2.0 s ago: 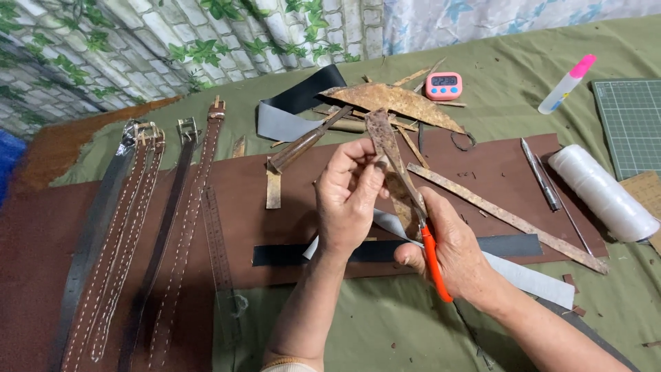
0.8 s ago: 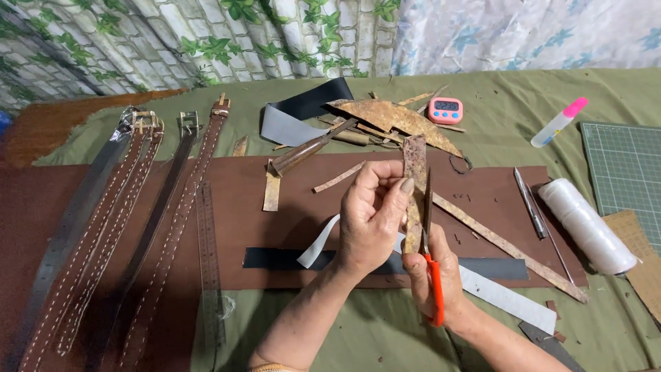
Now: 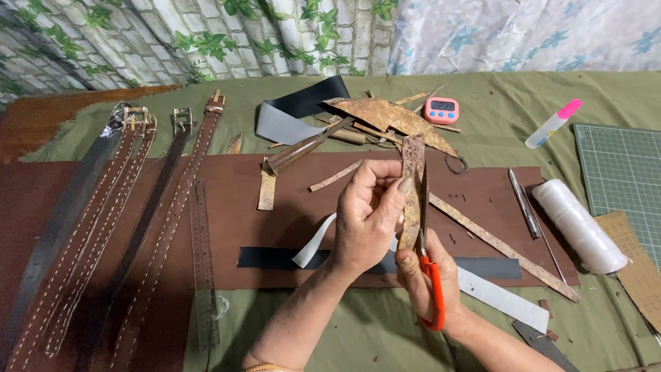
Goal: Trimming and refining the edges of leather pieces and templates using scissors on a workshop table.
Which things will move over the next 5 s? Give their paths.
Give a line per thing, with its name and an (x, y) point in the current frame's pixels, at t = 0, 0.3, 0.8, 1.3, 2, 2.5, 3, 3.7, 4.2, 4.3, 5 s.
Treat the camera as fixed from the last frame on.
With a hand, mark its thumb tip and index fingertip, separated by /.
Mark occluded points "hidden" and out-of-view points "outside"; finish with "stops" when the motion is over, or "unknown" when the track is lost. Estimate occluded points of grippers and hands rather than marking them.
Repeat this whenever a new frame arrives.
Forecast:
mottled tan template strip: (411, 193) (410, 196) (418, 201) (416, 204) (420, 213) (399, 219) (407, 221) (412, 226) (413, 227) (412, 227) (421, 236)
left hand: (406, 182)/(404, 177) (404, 181)/(402, 177) (411, 186)/(405, 184) (410, 187)/(405, 185) (414, 192)/(409, 192) (391, 176)/(381, 189) (397, 179)/(392, 190) (401, 183)/(395, 192) (404, 185)/(396, 195) (404, 185)/(397, 196) (416, 193)/(407, 205)
right hand: (402, 253)/(401, 247) (411, 259)/(402, 245) (417, 255)/(407, 242) (410, 253)/(406, 247) (417, 250)/(408, 243) (401, 259)/(402, 259) (410, 259)/(408, 263) (413, 260)/(405, 259) (409, 257)/(410, 263) (407, 257)/(409, 263) (419, 257)/(414, 260)

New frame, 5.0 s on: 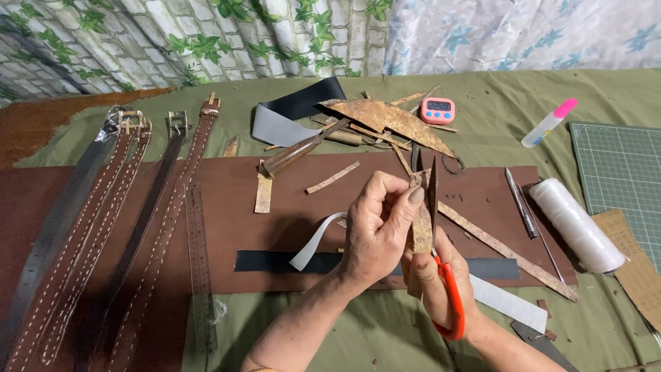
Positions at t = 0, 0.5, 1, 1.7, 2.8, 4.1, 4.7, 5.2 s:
scissors with red and yellow handles: (434, 250) (439, 250) (440, 249) (447, 238) (502, 194) (426, 230) (427, 229) (451, 217)
mottled tan template strip: (421, 235) (427, 246) (425, 243) (431, 238) (377, 176) (344, 186) stops
left hand: (415, 192)/(407, 203) (422, 196)/(413, 208) (424, 199)/(414, 211) (429, 199)/(418, 210) (442, 196)/(435, 192) (404, 172)/(399, 166) stops
right hand: (419, 256)/(415, 259) (432, 258)/(410, 242) (422, 255)/(406, 238) (430, 246)/(416, 242) (464, 216)/(470, 193) (426, 247)/(405, 227) (413, 242)/(405, 234) (430, 228)/(421, 220)

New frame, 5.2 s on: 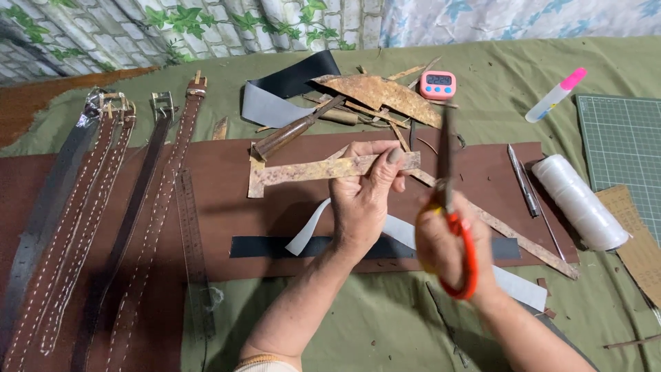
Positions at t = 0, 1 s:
scissors with red and yellow handles: (445, 200) (587, 254)
mottled tan template strip: (337, 168) (411, 222)
left hand: (395, 154)/(396, 148) (431, 257)/(423, 244)
right hand: (424, 213)/(414, 204) (590, 282)/(597, 243)

